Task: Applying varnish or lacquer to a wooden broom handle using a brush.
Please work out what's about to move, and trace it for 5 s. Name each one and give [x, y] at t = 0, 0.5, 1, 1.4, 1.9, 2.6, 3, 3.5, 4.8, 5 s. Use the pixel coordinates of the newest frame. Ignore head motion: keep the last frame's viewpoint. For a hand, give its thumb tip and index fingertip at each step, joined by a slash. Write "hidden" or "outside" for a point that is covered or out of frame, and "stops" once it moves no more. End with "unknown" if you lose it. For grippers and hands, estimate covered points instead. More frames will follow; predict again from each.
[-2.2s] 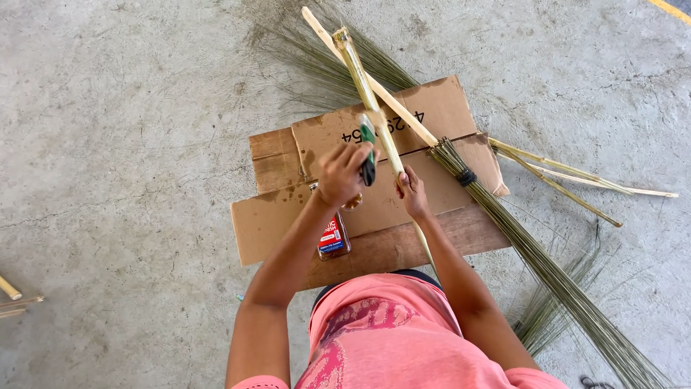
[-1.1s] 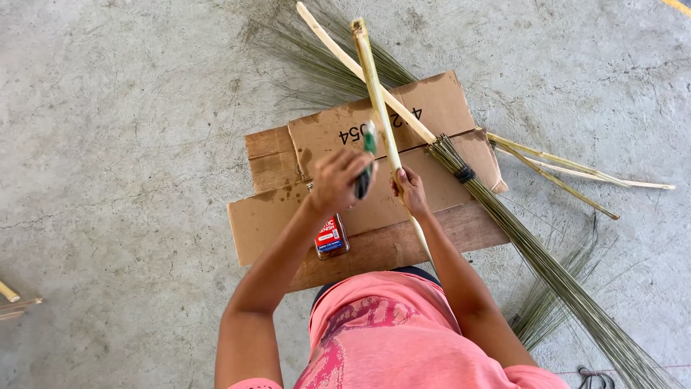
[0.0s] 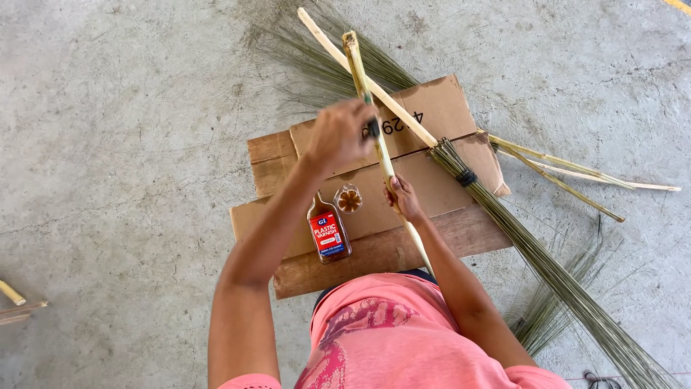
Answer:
green and black paintbrush: [370, 113] [375, 105] [370, 103] [347, 60] [381, 145] [360, 130] [370, 148] [366, 148] [358, 148] [351, 141]
left hand: [369, 130]/[373, 118] [377, 113]/[378, 99] [373, 106]/[373, 94] [355, 65]/[347, 50] [391, 147]/[385, 142] [368, 141]/[364, 133] [375, 157]/[371, 152] [372, 154]/[367, 148] [366, 151]/[358, 149] [362, 151]/[360, 150]
right hand: [393, 176]/[384, 182] [389, 178]/[383, 183] [388, 180]/[384, 184] [386, 189]/[383, 186] [389, 178]/[385, 176] [372, 171]/[375, 163] [377, 178]/[382, 170] [385, 172]/[381, 171] [378, 168]/[383, 174] [378, 169]/[383, 179]

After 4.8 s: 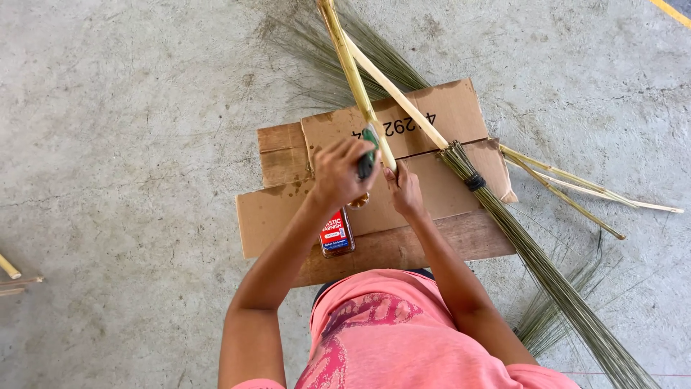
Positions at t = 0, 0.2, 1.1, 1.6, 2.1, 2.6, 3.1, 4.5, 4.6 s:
green and black paintbrush: [368, 146] [361, 139] [347, 195] [321, 175] [347, 139] [391, 143] [427, 133] [379, 178] [374, 171]
stick broom with yellowish wooden handle: [390, 161] [389, 164] [398, 166] [399, 166] [400, 172] [401, 172] [402, 176] [398, 164] [398, 164]
left hand: [376, 150]/[369, 147] [371, 150]/[369, 148] [351, 198]/[349, 193] [314, 178]/[315, 176] [353, 146]/[346, 143] [402, 138]/[393, 129] [425, 137]/[420, 128] [383, 180]/[375, 185] [385, 179]/[377, 183]
right hand: [385, 168]/[390, 174] [385, 168]/[389, 179] [391, 172]/[400, 166] [407, 166]/[400, 167] [392, 181]/[401, 166] [390, 178]/[398, 169] [392, 178]/[398, 172] [408, 161]/[400, 180] [409, 160]/[400, 180]

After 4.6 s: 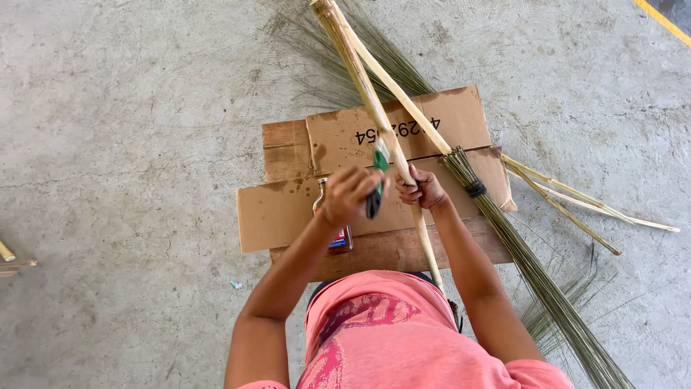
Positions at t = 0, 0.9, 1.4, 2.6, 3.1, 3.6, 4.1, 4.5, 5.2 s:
green and black paintbrush: [380, 171] [370, 154] [374, 133] [387, 147] [387, 170] [394, 173] [322, 129] [351, 195] [344, 194]
stick broom with yellowish wooden handle: [402, 166] [391, 164] [393, 167] [401, 156] [397, 157] [401, 162] [403, 144] [401, 149] [403, 151]
left hand: [390, 180]/[382, 183] [383, 163]/[376, 161] [380, 145]/[380, 137] [401, 163]/[392, 159] [401, 179]/[393, 177] [403, 180]/[395, 179] [327, 133]/[320, 136] [357, 198]/[350, 194] [349, 199]/[344, 194]
right hand: [413, 163]/[403, 183] [398, 168]/[388, 177] [391, 181]/[385, 177] [401, 166]/[392, 165] [398, 172]/[388, 165] [398, 177]/[391, 165] [395, 155]/[402, 141] [403, 159]/[398, 144] [404, 158]/[397, 154]

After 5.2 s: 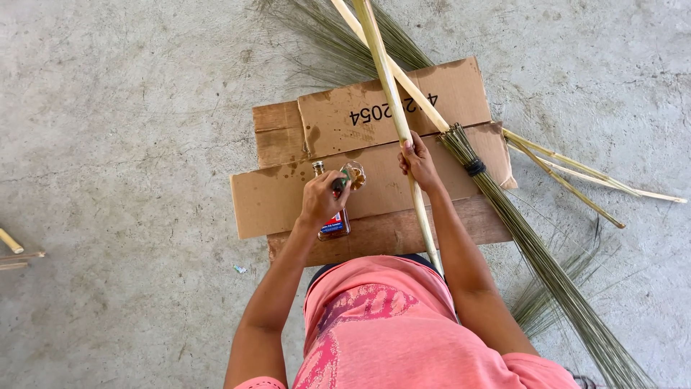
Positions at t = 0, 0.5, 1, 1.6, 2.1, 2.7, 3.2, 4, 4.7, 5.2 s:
green and black paintbrush: [344, 178] [375, 140] [386, 134] [374, 113] [374, 103] [378, 115] [372, 126] [382, 103] [389, 134] [366, 103]
stick broom with yellowish wooden handle: [404, 132] [404, 131] [400, 136] [396, 143] [393, 145] [392, 149] [391, 150] [392, 156] [394, 160] [405, 155]
left hand: [349, 183]/[344, 178] [383, 149]/[376, 141] [398, 140]/[388, 138] [387, 119]/[379, 114] [383, 99]/[372, 94] [387, 119]/[375, 116] [383, 126]/[372, 126] [395, 105]/[382, 107] [390, 138]/[390, 129] [379, 109]/[371, 104]
right hand: [405, 140]/[398, 135] [409, 138]/[404, 146] [405, 143]/[394, 148] [391, 152]/[392, 152] [384, 155]/[390, 154] [387, 160]/[386, 163] [387, 161]/[387, 153] [383, 168]/[399, 150] [403, 161]/[392, 172] [410, 170]/[402, 169]

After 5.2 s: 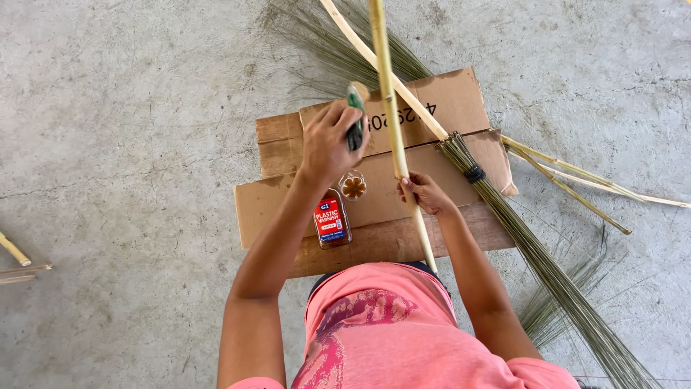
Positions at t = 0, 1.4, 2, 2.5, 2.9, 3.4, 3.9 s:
green and black paintbrush: [355, 115] [439, 130] [395, 101] [360, 89] [354, 183] [344, 185] [382, 143]
left hand: [368, 120]/[360, 116] [433, 123]/[436, 119] [402, 101]/[402, 88] [367, 92]/[366, 83] [363, 186]/[355, 181] [351, 187]/[345, 184] [394, 141]/[388, 137]

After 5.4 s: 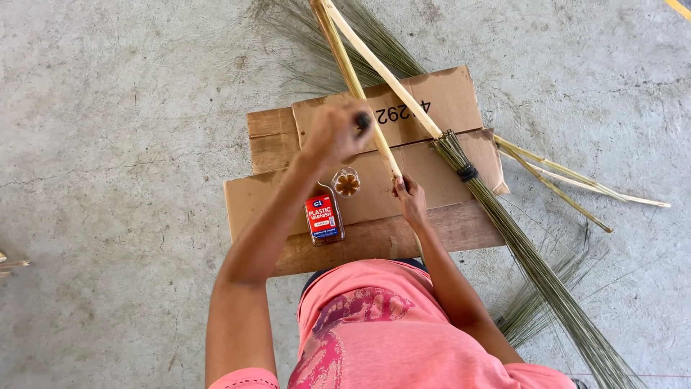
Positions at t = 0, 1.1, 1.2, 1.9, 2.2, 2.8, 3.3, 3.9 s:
green and black paintbrush: [362, 120] [373, 148] [363, 136] [374, 165] [328, 150] [345, 191] [326, 165] [362, 119]
stick broom with yellowish wooden handle: [393, 166] [397, 161] [394, 161] [390, 156] [394, 130] [390, 129] [391, 131] [388, 135]
left hand: [372, 127]/[369, 120] [389, 157]/[379, 155] [381, 145]/[372, 146] [380, 164]/[374, 162] [335, 149]/[326, 150] [349, 196]/[347, 187] [334, 173]/[326, 167] [373, 125]/[364, 126]
right hand: [397, 175]/[391, 181] [392, 171]/[391, 172] [391, 171]/[389, 169] [388, 162]/[386, 171] [390, 130]/[385, 140] [383, 132]/[387, 123] [384, 137]/[394, 123] [382, 141]/[390, 127]

